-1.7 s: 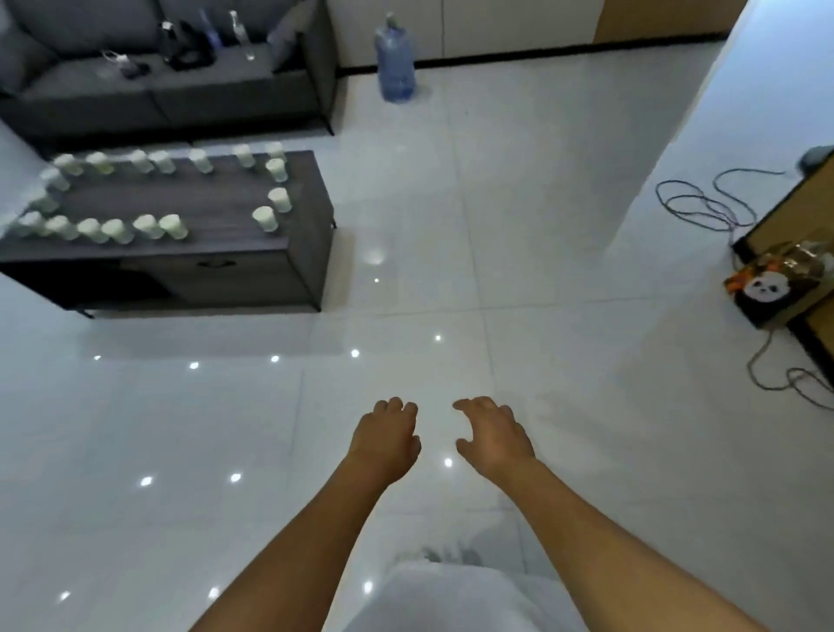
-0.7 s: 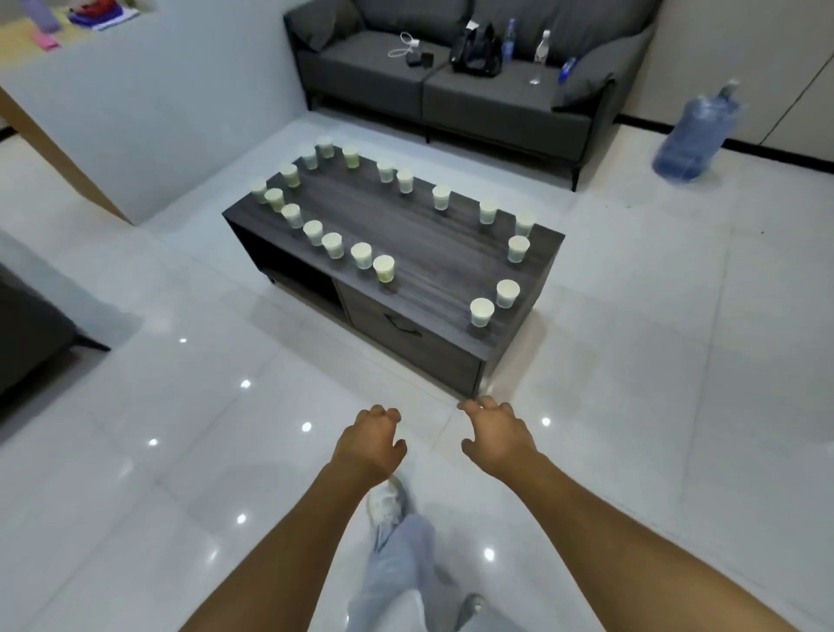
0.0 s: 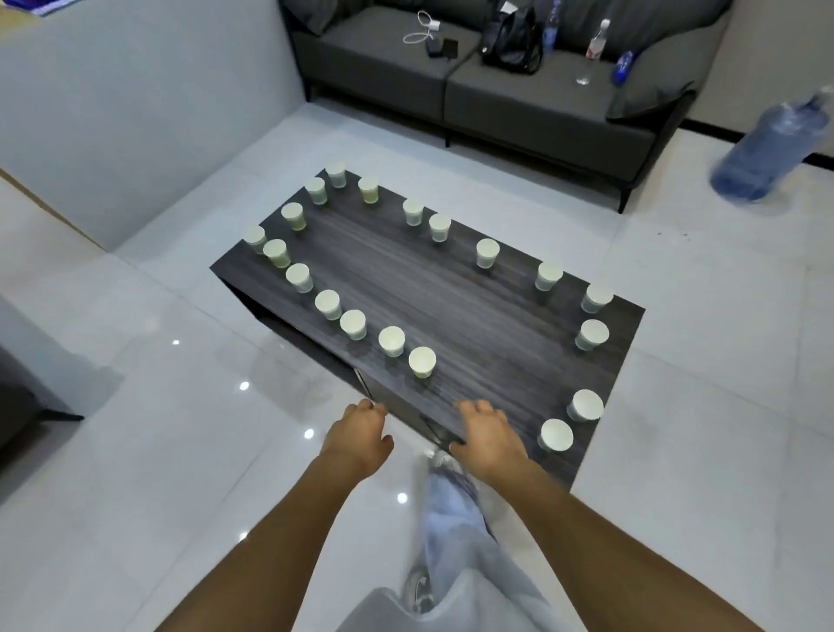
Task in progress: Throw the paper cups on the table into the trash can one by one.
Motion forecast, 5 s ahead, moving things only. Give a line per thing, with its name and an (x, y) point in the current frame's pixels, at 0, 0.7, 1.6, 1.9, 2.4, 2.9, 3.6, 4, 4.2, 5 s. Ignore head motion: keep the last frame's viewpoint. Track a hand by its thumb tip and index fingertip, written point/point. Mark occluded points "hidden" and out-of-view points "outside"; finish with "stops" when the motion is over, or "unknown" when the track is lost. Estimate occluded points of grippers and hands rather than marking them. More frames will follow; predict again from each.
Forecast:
white paper cup: (392, 341) (392, 341) (419, 346) (497, 376) outside outside hidden hidden hidden hidden
white paper cup: (422, 362) (422, 362) (450, 366) (523, 429) outside hidden hidden hidden hidden hidden
left hand: (389, 429)/(382, 405) (388, 333)/(389, 314) (411, 355)/(433, 337) (485, 382)/(517, 368) outside unknown
right hand: (454, 439)/(458, 401) (423, 346)/(430, 327) (441, 371)/(463, 353) (506, 423)/(549, 416) outside unknown

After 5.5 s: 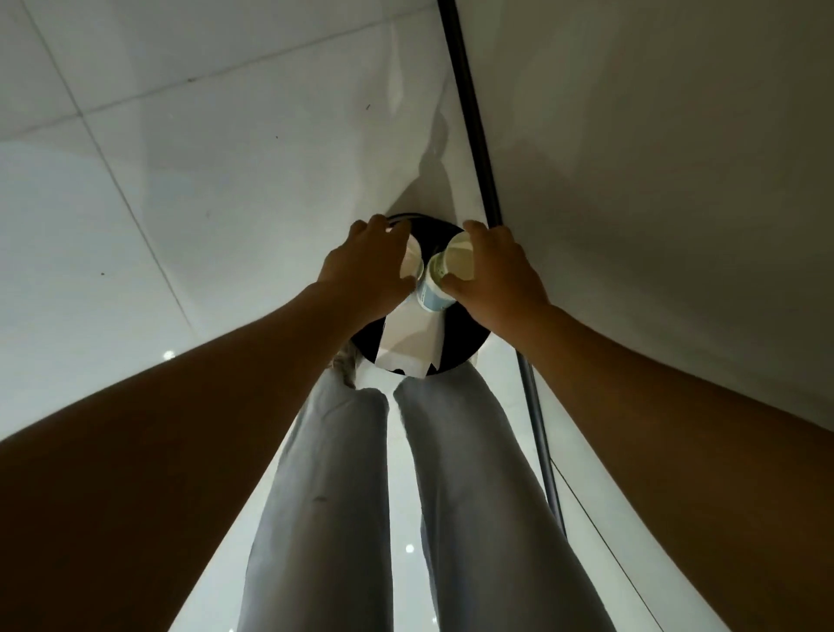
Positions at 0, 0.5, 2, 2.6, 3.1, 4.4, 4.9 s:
white paper cup: (457, 259) (442, 279) hidden hidden hidden hidden hidden
left hand: (413, 274)/(404, 213) (410, 295)/(402, 230) unknown
right hand: (436, 275)/(465, 220) (424, 293)/(444, 237) unknown

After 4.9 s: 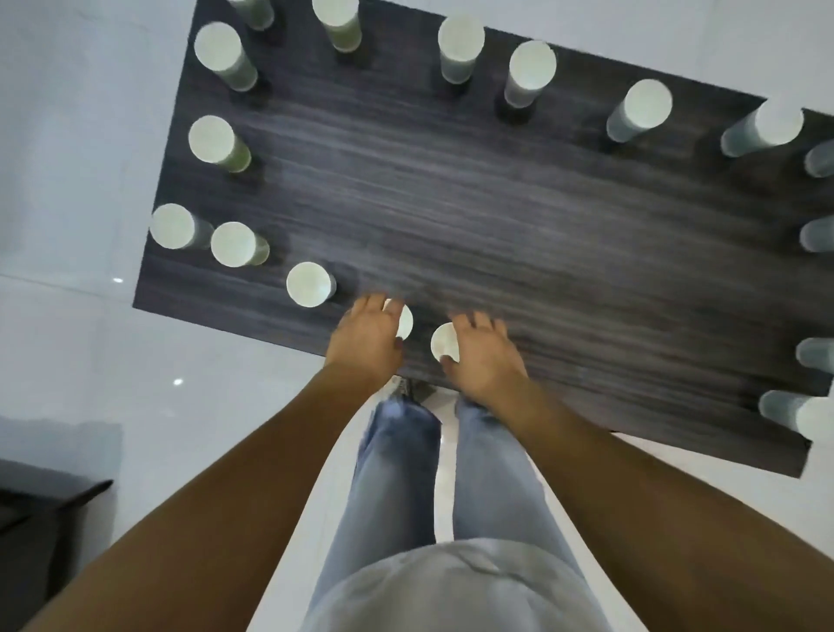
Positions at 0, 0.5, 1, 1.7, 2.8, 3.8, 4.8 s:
white paper cup: (399, 321) (396, 335) (518, 377) outside outside outside outside
white paper cup: (446, 343) (443, 354) (572, 430) outside outside outside outside
left hand: (398, 334)/(396, 294) (392, 344)/(405, 314) (537, 418)/(571, 379) outside outside outside outside
right hand: (444, 354)/(454, 310) (437, 368)/(447, 324) (576, 463)/(621, 425) outside outside outside outside

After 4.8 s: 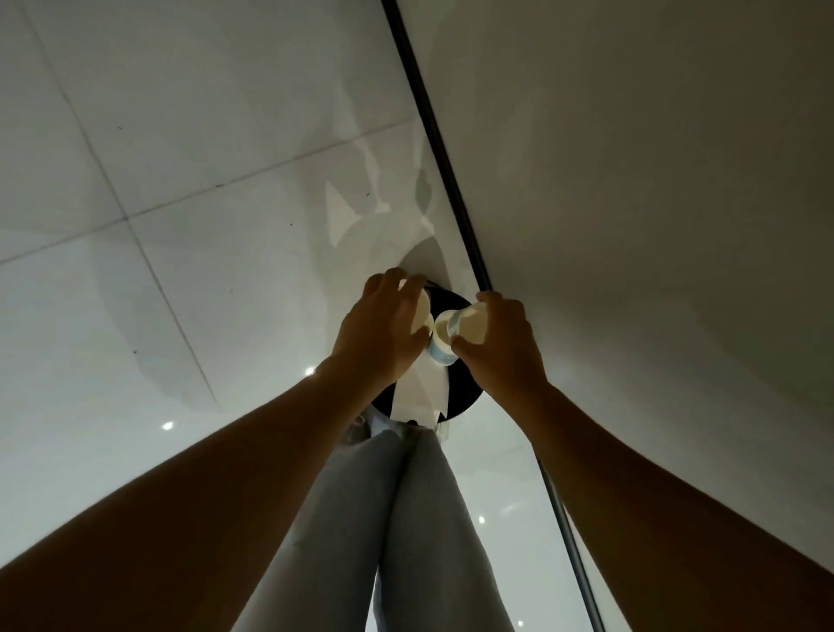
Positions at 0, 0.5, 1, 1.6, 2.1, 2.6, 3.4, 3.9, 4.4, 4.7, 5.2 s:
white paper cup: (420, 313) (414, 334) (408, 325) stops
white paper cup: (469, 324) (448, 344) (452, 335) stops
left hand: (432, 324)/(422, 268) (424, 346)/(422, 302) (399, 362)/(387, 304) outside unknown
right hand: (447, 334)/(477, 293) (435, 352)/(454, 308) (442, 364)/(456, 312) outside unknown

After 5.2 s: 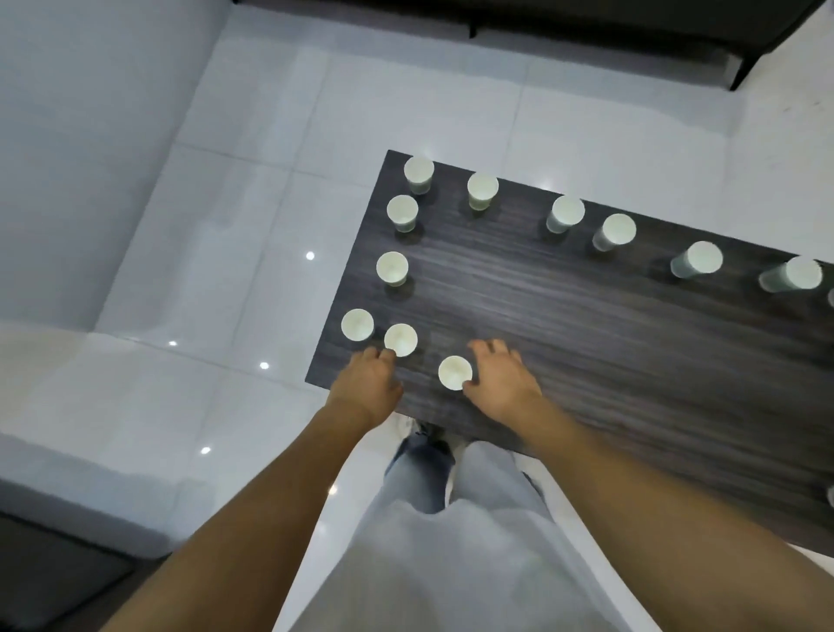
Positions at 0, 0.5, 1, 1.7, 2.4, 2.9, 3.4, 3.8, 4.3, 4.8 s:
white and green paper cup: (400, 340) (406, 333) (413, 360) (510, 398) outside outside outside outside outside outside
white paper cup: (455, 373) (447, 373) (459, 379) (580, 455) outside outside outside outside outside outside
left hand: (395, 377)/(387, 359) (414, 348)/(417, 321) (411, 363)/(418, 336) (507, 422)/(539, 379) outside outside outside outside outside unknown
right hand: (466, 380)/(472, 344) (437, 375)/(445, 343) (461, 387)/(458, 358) (569, 471)/(604, 449) outside outside outside outside unknown

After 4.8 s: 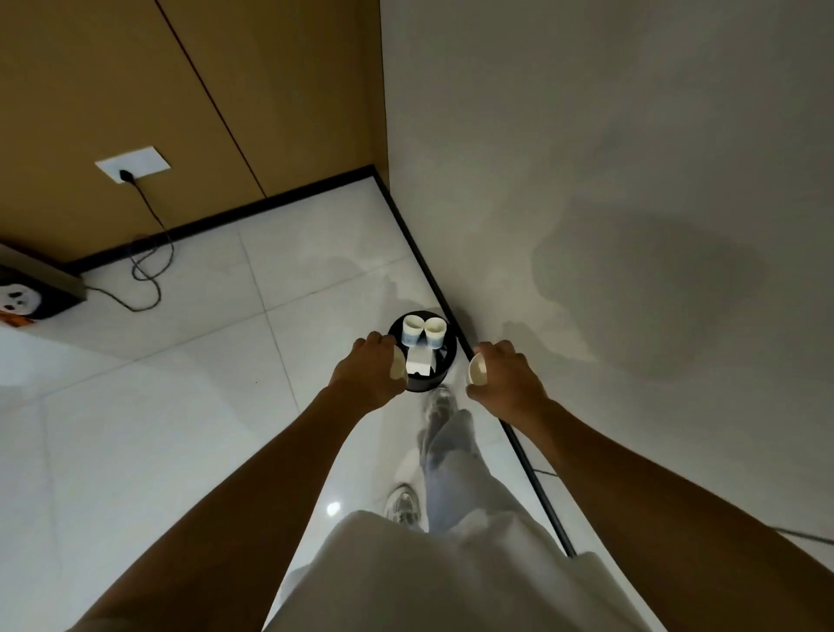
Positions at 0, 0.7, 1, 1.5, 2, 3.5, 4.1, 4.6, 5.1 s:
white and green paper cup: (397, 365) (401, 286) (412, 294) (415, 321) (404, 296) hidden hidden hidden hidden
white paper cup: (477, 370) (436, 299) (436, 310) (433, 330) (421, 292) hidden hidden hidden hidden
left hand: (404, 377)/(391, 338) (408, 294)/(395, 275) (418, 301)/(406, 283) (419, 331)/(415, 309) (396, 307)/(391, 295) outside unknown
right hand: (465, 385)/(475, 347) (431, 304)/(436, 285) (431, 315)/(436, 299) (428, 335)/(432, 316) (411, 308)/(410, 290) outside unknown

